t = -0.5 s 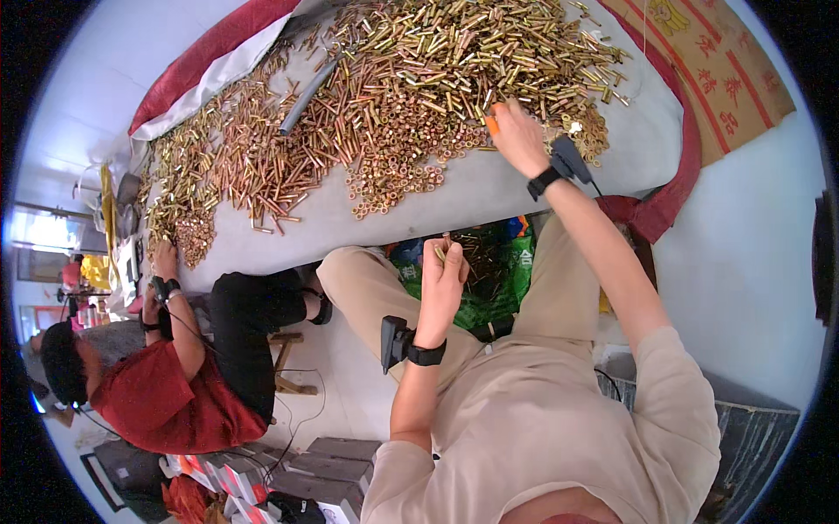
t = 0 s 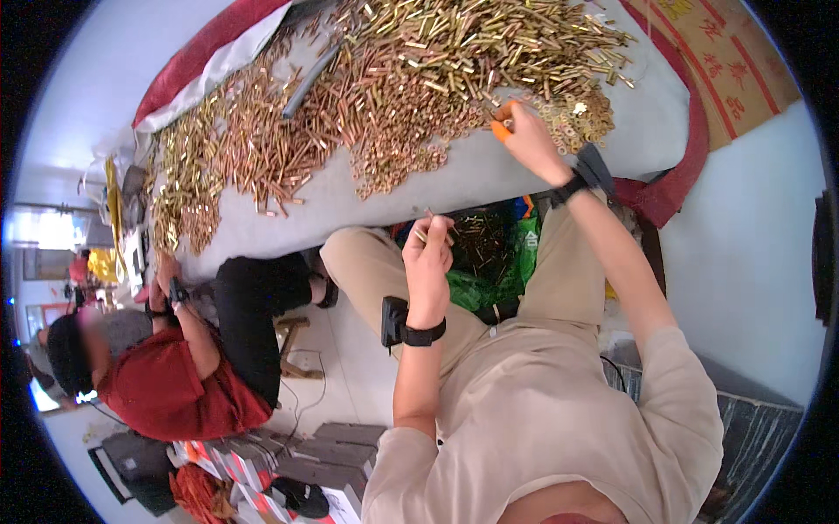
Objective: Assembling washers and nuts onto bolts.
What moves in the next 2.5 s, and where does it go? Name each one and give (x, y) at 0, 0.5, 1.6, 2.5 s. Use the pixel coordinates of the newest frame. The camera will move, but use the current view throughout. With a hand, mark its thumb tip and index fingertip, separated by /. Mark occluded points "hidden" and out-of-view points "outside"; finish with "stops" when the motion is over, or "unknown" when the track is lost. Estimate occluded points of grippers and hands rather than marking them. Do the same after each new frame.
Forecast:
brass-colored bolt: (425, 236) (452, 233) (468, 226) (472, 210)
brass-colored expansion sleeve: (490, 111) (485, 220) (478, 220) (479, 203)
small brass washer: hidden hidden (523, 140) (485, 194)
left hand: (439, 220)/(445, 227) (467, 227)/(465, 220) (480, 223)/(477, 221) (477, 204)/(478, 205)
right hand: (496, 125)/(503, 118) (504, 224)/(495, 210) (525, 156)/(529, 146) (494, 200)/(489, 191)

